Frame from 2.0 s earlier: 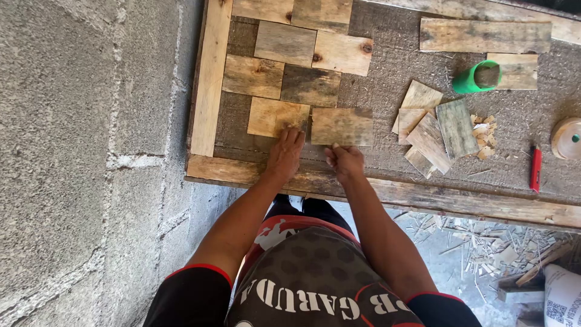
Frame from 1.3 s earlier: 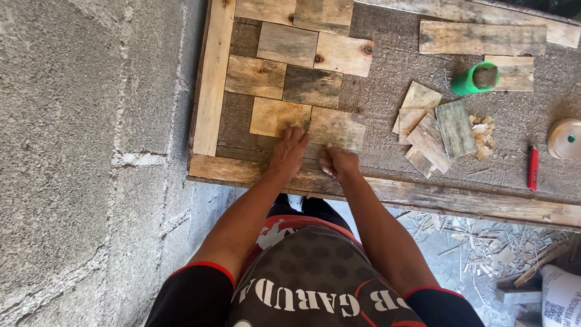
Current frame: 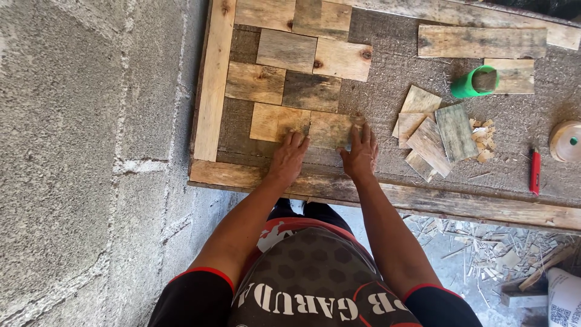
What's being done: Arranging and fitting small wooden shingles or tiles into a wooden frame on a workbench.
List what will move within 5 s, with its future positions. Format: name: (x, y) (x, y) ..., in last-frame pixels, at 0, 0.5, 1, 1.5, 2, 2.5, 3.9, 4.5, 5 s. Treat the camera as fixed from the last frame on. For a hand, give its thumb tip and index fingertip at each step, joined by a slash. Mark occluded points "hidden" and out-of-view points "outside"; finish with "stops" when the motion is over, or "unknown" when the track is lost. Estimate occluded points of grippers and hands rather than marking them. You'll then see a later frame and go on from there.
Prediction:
greenish-gray wooden tile: (456, 133) (456, 133) (456, 133) (456, 133) (456, 133) (456, 133) (379, 114) (365, 100) (359, 104)
left hand: (295, 156)/(308, 136) (294, 156)/(306, 137) (298, 155)/(307, 137) (296, 154)/(308, 140) (305, 152)/(310, 143) (304, 144)/(303, 146) (356, 111)/(354, 106) (328, 123)/(331, 113) (330, 132)/(331, 118)
right hand: (338, 150)/(355, 124) (335, 151)/(350, 122) (320, 140)/(312, 121) (323, 141)/(312, 121) (368, 151)/(377, 128) (476, 165)/(493, 148) (415, 110)/(413, 104) (394, 100)/(395, 99) (387, 103)/(392, 103)

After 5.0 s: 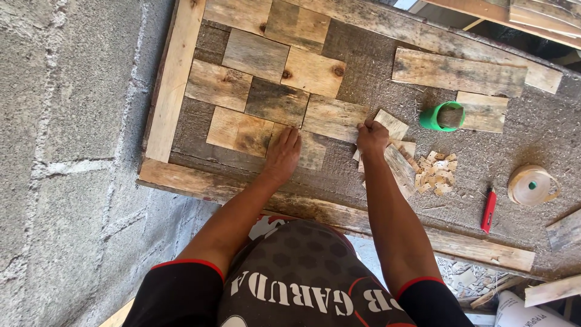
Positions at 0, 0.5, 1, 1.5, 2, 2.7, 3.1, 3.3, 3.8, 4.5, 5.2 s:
long thin wooden plank: (458, 73) (458, 73) (458, 73) (458, 73) (458, 73) (458, 73) (458, 73) (458, 73) (468, 68) (556, 106) (539, 133)
pale dark-streaked wooden tile: (482, 112) (482, 112) (482, 112) (482, 112) (482, 112) (482, 112) (482, 112) (482, 112) (482, 112) (514, 127) (511, 142)
left hand: (294, 148)/(297, 134) (294, 148)/(298, 134) (294, 146)/(298, 128) (291, 146)/(298, 128) (291, 146)/(299, 129) (300, 142)/(302, 121) (303, 146)/(301, 127) (303, 163)/(302, 149) (306, 176)/(305, 162) (314, 180)/(314, 165) (321, 168)/(319, 153)
right hand: (359, 124)/(365, 124) (358, 124)/(363, 124) (357, 125)/(363, 125) (354, 126)/(360, 122) (356, 126)/(364, 121) (381, 182)/(405, 153) (410, 126)/(416, 120) (424, 79)/(421, 76) (419, 62)/(406, 39) (500, 85)/(493, 79) (398, 174)/(406, 149)

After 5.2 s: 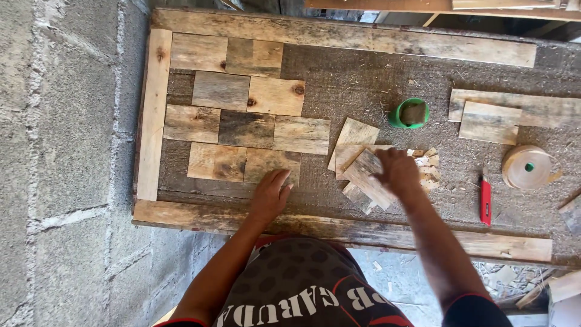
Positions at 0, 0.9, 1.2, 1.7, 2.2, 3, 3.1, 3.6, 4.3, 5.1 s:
brown wooden tile: (359, 198) (390, 183) (382, 115) (327, 75) (313, 71) (309, 69) stops
left hand: (290, 186)/(287, 171) (288, 170)/(286, 154) (284, 142)/(281, 124) (272, 106)/(273, 85) (270, 99)/(275, 82) (272, 95)/(275, 79) (269, 96)/(276, 79) (269, 95)/(275, 79) (276, 99)/(274, 79) (278, 104)/(273, 80)
right hand: (370, 179)/(376, 153) (407, 169)/(398, 163) (419, 119)/(417, 113) (352, 83)/(351, 84) (337, 77)/(336, 81) (334, 76)/(338, 78) (334, 77)/(338, 78) (332, 77)/(337, 77) (332, 77)/(336, 75) (356, 127)/(357, 117)

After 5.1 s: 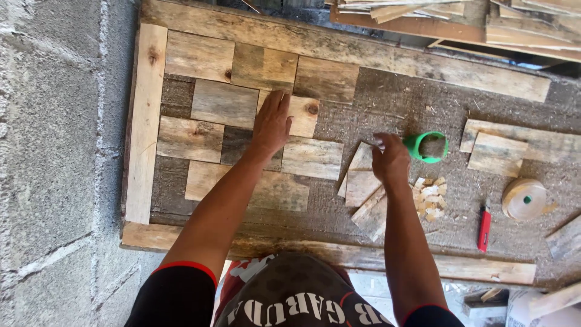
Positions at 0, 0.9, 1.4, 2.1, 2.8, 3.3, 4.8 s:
tan wooden tile with gray corner: (360, 186) (379, 199) (394, 154) (355, 124) (350, 118) stops
yellowish wooden tile: (360, 161) (360, 161) (360, 161) (360, 161) (360, 161) (360, 161) (371, 168)
left hand: (291, 118)/(286, 92) (289, 217)/(285, 201) (334, 186)/(328, 170) (307, 143)/(308, 128) (304, 143)/(312, 127) (301, 141)/(312, 126) (308, 218)/(307, 200)
right hand: (374, 147)/(376, 136) (388, 190)/(387, 184) (413, 162)/(419, 153) (384, 136)/(382, 136) (376, 125)/(376, 126) (373, 128)/(379, 128) (341, 202)/(350, 180)

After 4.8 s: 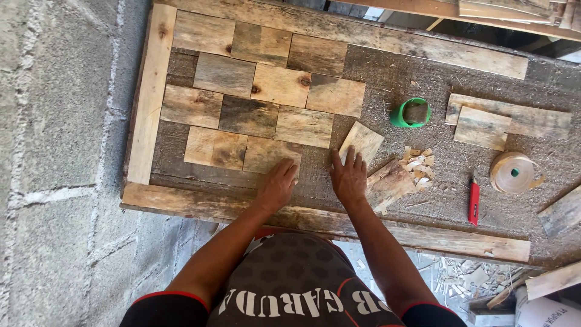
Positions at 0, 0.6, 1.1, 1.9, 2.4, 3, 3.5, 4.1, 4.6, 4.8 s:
yellowish wooden tile: (360, 146) (379, 157) (336, 179) (331, 168) (329, 168) (328, 167) (328, 168) (328, 175) stops
left hand: (296, 182)/(296, 165) (304, 190)/(302, 176) (305, 180)/(304, 173) (293, 189)/(298, 173) (291, 188)/(297, 172) (291, 188)/(299, 172) (291, 189)/(300, 172) (288, 182)/(297, 168) (277, 222)/(276, 209) (271, 237)/(270, 222)
right hand: (329, 171)/(337, 149) (421, 165)/(418, 161) (363, 182)/(363, 178) (356, 168)/(361, 164) (353, 168)/(359, 165) (354, 168)/(360, 165) (353, 168)/(359, 165) (366, 172)/(366, 168) (376, 213)/(393, 206) (357, 221)/(380, 201)

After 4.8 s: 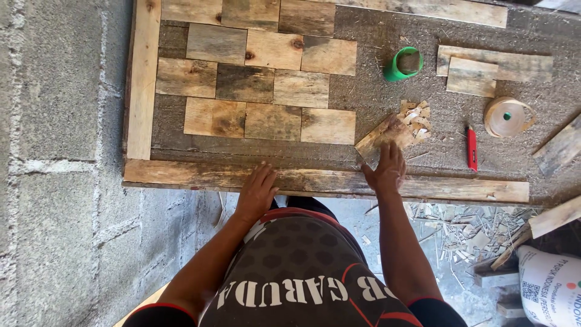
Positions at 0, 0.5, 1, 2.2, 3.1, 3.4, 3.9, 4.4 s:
mottled brown wooden tile: (383, 139) (388, 139) (439, 142) (339, 127) (363, 113) (363, 103) (370, 100) (364, 67)
green plastic cup: (403, 64) (403, 64) (403, 64) (400, 59) (482, 96) (488, 91) stops
left hand: (277, 187)/(275, 171) (266, 206)/(265, 189) (277, 206)/(274, 189) (328, 137)/(318, 134) (351, 115)/(345, 114) (351, 111)/(344, 110) (361, 84)/(356, 77) (346, 66)/(339, 41)
right hand: (361, 167)/(382, 145) (368, 163)/(382, 144) (453, 164)/(454, 163) (397, 70)/(436, 25) (465, 102)/(503, 82) (465, 94)/(510, 67) (415, 89)/(402, 87) (399, 69)/(403, 56)

